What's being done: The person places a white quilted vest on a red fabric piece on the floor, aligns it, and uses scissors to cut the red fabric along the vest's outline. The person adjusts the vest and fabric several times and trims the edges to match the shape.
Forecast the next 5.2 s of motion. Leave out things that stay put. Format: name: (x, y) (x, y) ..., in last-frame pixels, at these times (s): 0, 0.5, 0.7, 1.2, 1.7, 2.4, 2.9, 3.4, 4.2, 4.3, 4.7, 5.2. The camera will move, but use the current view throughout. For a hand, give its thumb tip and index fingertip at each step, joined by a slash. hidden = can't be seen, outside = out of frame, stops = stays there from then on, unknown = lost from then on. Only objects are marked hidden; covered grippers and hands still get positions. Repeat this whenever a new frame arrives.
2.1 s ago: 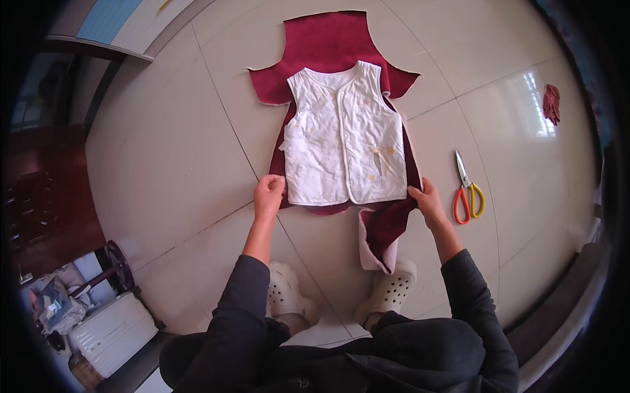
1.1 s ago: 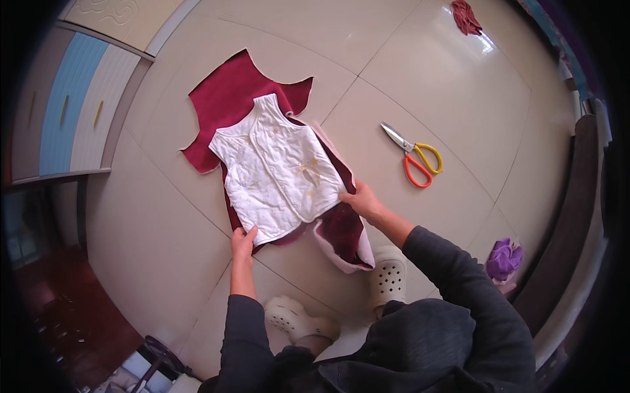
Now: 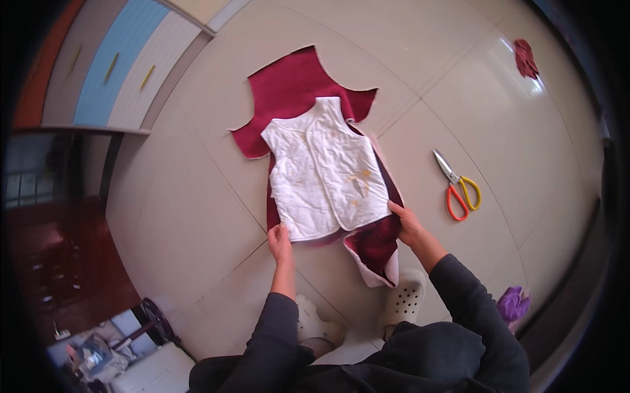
white quilted vest: (325, 173) (326, 170) (329, 169) (327, 168) (323, 162) (300, 144) (274, 139) (242, 133) (319, 168) (318, 169) (317, 172) (323, 191)
large red fabric piece: (297, 90) (296, 90) (298, 87) (296, 88) (296, 88) (295, 87) (289, 81) (289, 87) (284, 95) (283, 95) (281, 97) (287, 110)
fabric offcut with pale pink backing: hidden hidden hidden hidden hidden (369, 178) (346, 176) (497, 75) (534, 99) stops
left hand: (283, 224)/(282, 225) (289, 223)/(286, 222) (282, 225)/(274, 224) (275, 229)/(268, 229) (261, 207)/(262, 209) (317, 190)/(312, 191) (262, 186)/(266, 175) (229, 182)/(230, 165) (304, 217)/(301, 217) (298, 217)/(298, 217) (285, 242)/(290, 240) (275, 265)/(272, 258)
right hand: (388, 202)/(380, 204) (391, 200)/(386, 203) (391, 203)/(388, 202) (386, 198)/(384, 195) (391, 178)/(382, 181) (320, 227)/(325, 211) (372, 183)/(379, 162) (545, 95)/(553, 95) (365, 198)/(364, 202) (364, 203)/(363, 205) (373, 222)/(365, 220) (430, 235)/(432, 228)

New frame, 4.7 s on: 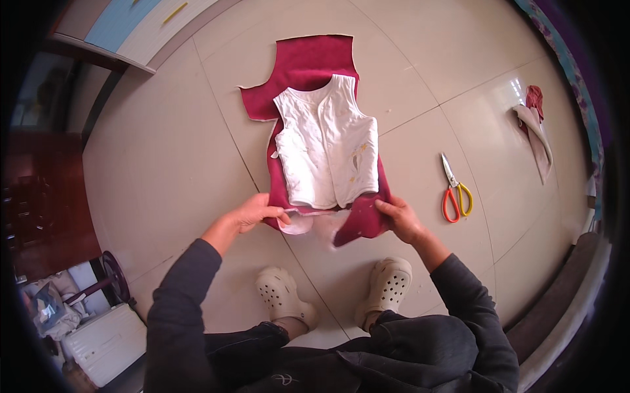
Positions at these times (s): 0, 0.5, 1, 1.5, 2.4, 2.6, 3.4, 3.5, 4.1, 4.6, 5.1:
white quilted vest: (327, 145) (328, 165) (328, 165) (328, 165) (328, 165) (328, 165) (328, 165) (326, 161) (339, 149) (337, 152) (334, 157)
large red fabric piece: (307, 67) (309, 81) (314, 81) (318, 78) (323, 79) (318, 81) (314, 75) stops
left hand: (283, 207)/(287, 206) (259, 234)/(255, 226) (260, 111)/(251, 105) (297, 125)/(296, 111) (286, 96)/(285, 89) (283, 83)/(275, 79) (276, 202)/(267, 198) (284, 210)/(275, 206) (314, 203)/(299, 189) (298, 199)/(294, 197) (292, 213)/(289, 210)
right hand: (378, 202)/(368, 200) (421, 230)/(423, 224) (368, 90)/(373, 95) (349, 77)/(346, 87) (361, 72)/(366, 72) (352, 67)/(362, 67) (359, 195)/(350, 178) (354, 207)/(344, 193) (355, 202)/(350, 186) (355, 206)/(352, 186) (368, 206)/(369, 186)

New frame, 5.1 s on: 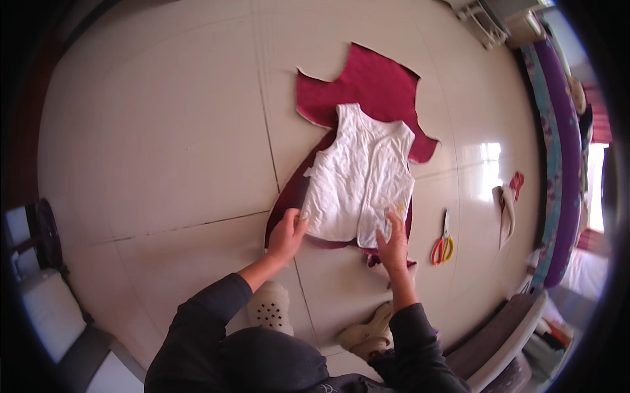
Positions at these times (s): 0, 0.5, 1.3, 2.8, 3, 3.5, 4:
left hand: (306, 221)/(299, 217) (313, 253)/(324, 245) (305, 253)/(317, 245) (302, 209)/(303, 206) (292, 210)/(293, 206) (292, 213)/(291, 205) (286, 204)/(284, 199)
right hand: (381, 233)/(389, 216) (383, 277)/(396, 258) (384, 298)/(386, 291) (400, 232)/(393, 232) (389, 237)/(385, 237) (389, 236)/(386, 235) (394, 223)/(388, 222)

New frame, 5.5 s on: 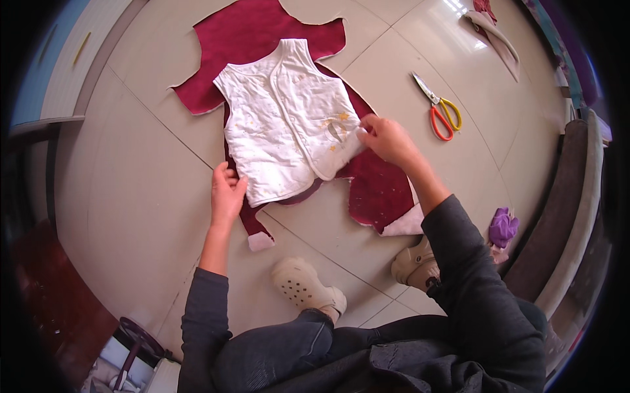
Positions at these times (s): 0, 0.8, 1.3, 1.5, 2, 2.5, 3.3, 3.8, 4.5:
left hand: (245, 176)/(233, 163) (268, 106)/(264, 102) (233, 102)/(230, 102) (237, 94)/(236, 91) (275, 192)/(276, 179) (261, 200)/(257, 185) (307, 140)/(301, 136) (218, 174)/(213, 170) (202, 190)/(202, 189)
right hand: (362, 134)/(365, 126) (301, 97)/(305, 92) (324, 72)/(325, 73) (316, 70)/(317, 70) (356, 165)/(346, 152) (365, 161)/(357, 153) (316, 133)/(326, 121) (408, 99)/(405, 96) (409, 109)/(409, 110)

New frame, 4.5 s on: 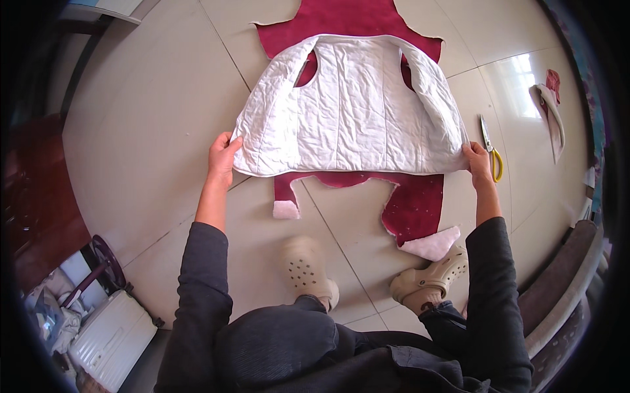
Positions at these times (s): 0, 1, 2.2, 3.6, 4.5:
left hand: (241, 137)/(241, 136) (244, 160)/(242, 160) (280, 166)/(276, 168) (273, 165)/(269, 166) (272, 162)/(269, 165)
right hand: (462, 144)/(460, 145) (466, 150)/(466, 143) (431, 167)/(427, 158) stops

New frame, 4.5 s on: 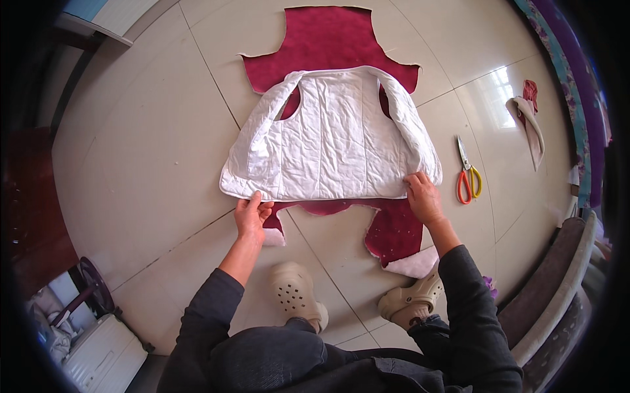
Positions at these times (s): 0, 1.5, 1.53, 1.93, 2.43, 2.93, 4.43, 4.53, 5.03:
white quilted vest: (335, 138) (359, 132) (357, 133) (345, 137) (337, 138) (337, 138) (346, 145) stops
left hand: (257, 191)/(255, 194) (311, 186)/(311, 176) (298, 185)/(295, 175) (257, 188)/(247, 179) (235, 184)/(234, 181) (220, 145)/(213, 135) (367, 81)/(366, 70) (365, 93)/(367, 85) (380, 153)/(392, 137)
right hand: (410, 189)/(407, 181) (413, 182)/(414, 179) (413, 182)/(414, 179) (408, 183)/(409, 178) (406, 183)/(406, 178) (425, 129)/(435, 121) (447, 130)/(450, 126) (448, 132)/(452, 128) (454, 134)/(456, 130)

